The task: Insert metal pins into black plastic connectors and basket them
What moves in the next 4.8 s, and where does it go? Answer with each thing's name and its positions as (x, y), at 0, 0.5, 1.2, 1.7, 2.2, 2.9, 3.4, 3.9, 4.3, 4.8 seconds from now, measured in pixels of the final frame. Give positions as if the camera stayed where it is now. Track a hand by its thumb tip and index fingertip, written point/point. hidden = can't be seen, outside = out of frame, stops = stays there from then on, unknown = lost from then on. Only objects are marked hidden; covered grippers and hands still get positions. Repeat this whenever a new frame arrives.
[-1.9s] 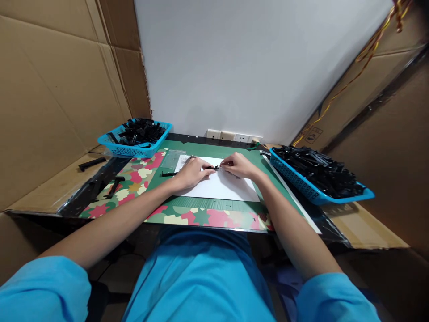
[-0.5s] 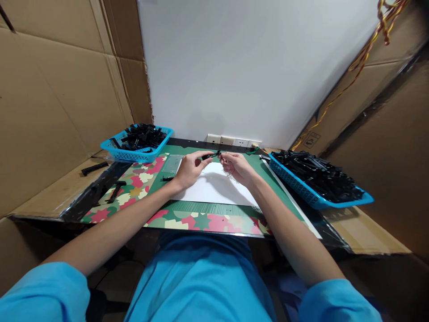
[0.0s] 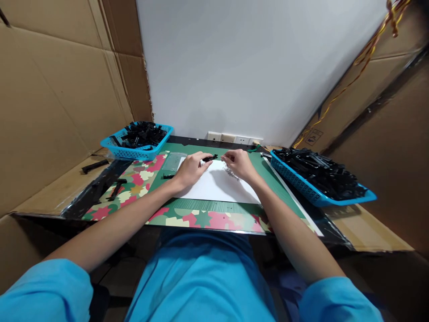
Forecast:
black plastic connector: (209, 158) (213, 168) (211, 170) (212, 170) (211, 170) (211, 171) (212, 170) (212, 169) (202, 153) (198, 149)
left hand: (212, 162)/(214, 156) (216, 172)/(219, 166) (216, 172)/(218, 172) (216, 172)/(219, 174) (216, 171)/(218, 173) (216, 172)/(220, 171) (216, 173)/(220, 172) (218, 171)/(219, 175) (207, 156)/(209, 153) (198, 153)/(202, 148)
right hand: (222, 157)/(224, 162) (223, 165)/(223, 170) (222, 168)/(223, 173) (224, 168)/(223, 172) (222, 167)/(225, 174) (223, 152)/(223, 161) (222, 155)/(221, 164) (222, 156)/(219, 165) (226, 148)/(221, 155) (205, 169)/(206, 170)

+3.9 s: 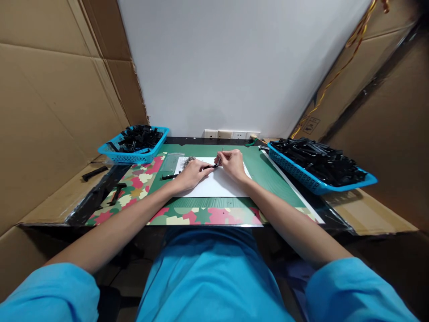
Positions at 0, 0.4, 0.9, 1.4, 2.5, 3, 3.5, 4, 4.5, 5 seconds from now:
black plastic connector: (210, 166) (198, 151) (194, 148) (199, 154) (203, 153) (209, 145) (208, 147) stops
left hand: (215, 168)/(217, 171) (203, 154)/(205, 150) (194, 152)/(198, 146) (200, 157)/(204, 157) (204, 154)/(206, 157) (208, 153)/(208, 143) (207, 153)/(208, 142) (208, 154)/(210, 143) (207, 155)/(209, 143) (205, 152)/(211, 147)
right hand: (219, 153)/(217, 162) (221, 144)/(217, 152) (203, 167)/(204, 168) (208, 160)/(210, 163) (208, 154)/(209, 157) (211, 155)/(209, 159) (209, 156)/(206, 158) (208, 158)/(208, 161) (207, 158)/(208, 161) (208, 157)/(207, 157)

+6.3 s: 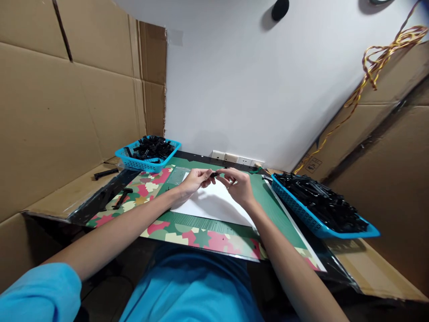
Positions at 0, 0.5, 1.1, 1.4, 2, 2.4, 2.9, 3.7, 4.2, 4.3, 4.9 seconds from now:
black plastic connector: (215, 174) (213, 178) (216, 186) (218, 189) (213, 190) (213, 191) (215, 190) (223, 177) (336, 186) (338, 192) (321, 188)
left hand: (213, 169)/(216, 178) (215, 175)/(216, 174) (215, 189)/(215, 188) (215, 192)/(216, 194) (214, 194)/(210, 199) (214, 193)/(208, 200) (214, 192)/(213, 196) (216, 179)/(217, 172) (214, 182)/(222, 171) (213, 183)/(222, 174) (210, 183)/(216, 185)
right hand: (218, 177)/(217, 172) (220, 178)/(217, 179) (222, 181)/(221, 182) (223, 177)/(221, 181) (211, 177)/(219, 182) (211, 176)/(218, 183) (217, 173)/(221, 178) (231, 176)/(229, 174) (326, 181)/(325, 181) (329, 187)/(328, 187) (315, 191)/(312, 187)

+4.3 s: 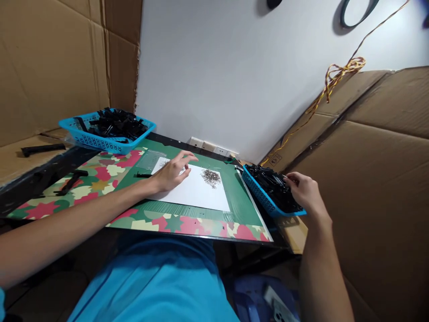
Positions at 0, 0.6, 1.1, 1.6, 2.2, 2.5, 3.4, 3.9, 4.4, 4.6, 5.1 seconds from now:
black plastic connector: (290, 182) (279, 179) (278, 179) hidden hidden hidden hidden hidden hidden hidden hidden
black plastic connector: hidden hidden hidden hidden hidden hidden (187, 148) (188, 158) (190, 160) (191, 162) (188, 159)
left hand: (190, 169)/(199, 161) (186, 169)/(192, 172) (186, 171)/(190, 176) (168, 141)/(174, 143) (112, 135)/(103, 123) (121, 135)/(103, 126) (191, 151)/(187, 151) (193, 164)/(184, 165) (194, 166)/(187, 167) (195, 170)/(189, 169) (194, 164)/(187, 165)
right hand: (285, 177)/(284, 178) (275, 180)/(273, 178) (273, 179)/(271, 177) (233, 159)/(227, 160) (203, 166)/(200, 168) (200, 167)/(194, 168) (185, 181)/(185, 182) (193, 165)/(195, 161) (193, 166)/(198, 163) (193, 167)/(195, 164) (193, 164)/(192, 166)

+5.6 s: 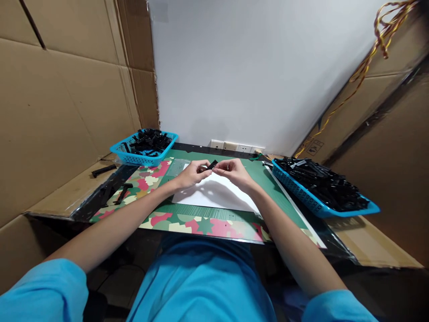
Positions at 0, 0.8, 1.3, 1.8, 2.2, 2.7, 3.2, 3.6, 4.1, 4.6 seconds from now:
black plastic connector: (211, 166) (207, 159) (209, 163) (212, 164) (210, 161) (206, 170) (210, 171) (214, 176) (215, 179) (212, 180)
left hand: (215, 172)/(210, 172) (208, 156)/(210, 163) (210, 161)/(212, 167) (209, 163)/(213, 167) (210, 160)/(212, 165) (209, 161)/(212, 165) (210, 175)/(210, 170) (212, 178)/(212, 176) (210, 182)/(210, 182) (210, 183)/(209, 183)
right hand: (213, 170)/(214, 173) (210, 171)/(206, 174) (210, 172)/(206, 175) (211, 172)/(208, 176) (211, 171)/(207, 172) (212, 171)/(208, 173) (215, 171)/(215, 173) (215, 173)/(216, 174) (219, 167)/(213, 168) (212, 167)/(215, 172)

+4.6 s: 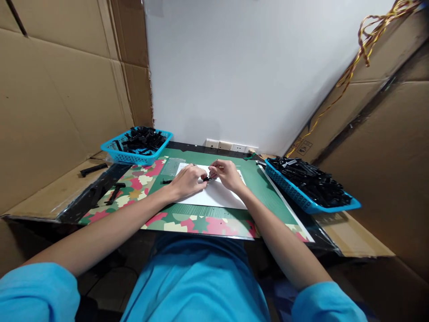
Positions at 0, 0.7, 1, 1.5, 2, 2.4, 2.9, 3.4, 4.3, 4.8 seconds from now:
black plastic connector: (207, 179) (206, 179) (206, 179) (205, 178) (207, 178) (207, 178) (211, 174) (195, 155) (206, 164) (207, 165)
thin metal pin: hidden hidden hidden (211, 164) (216, 161) (219, 158) (224, 155) hidden hidden hidden
left hand: (205, 182)/(205, 182) (205, 183)/(205, 184) (207, 182)/(205, 184) (207, 183)/(204, 185) (207, 181)/(204, 185) (207, 181)/(204, 185) (207, 176)/(205, 177) (193, 158)/(190, 154) (203, 171)/(204, 169) (203, 173)/(205, 171)
right hand: (208, 166)/(211, 171) (206, 167)/(210, 173) (206, 168)/(209, 174) (208, 170)/(210, 176) (209, 168)/(212, 176) (209, 168)/(211, 175) (218, 158)/(217, 165) (227, 167)/(225, 168) unknown

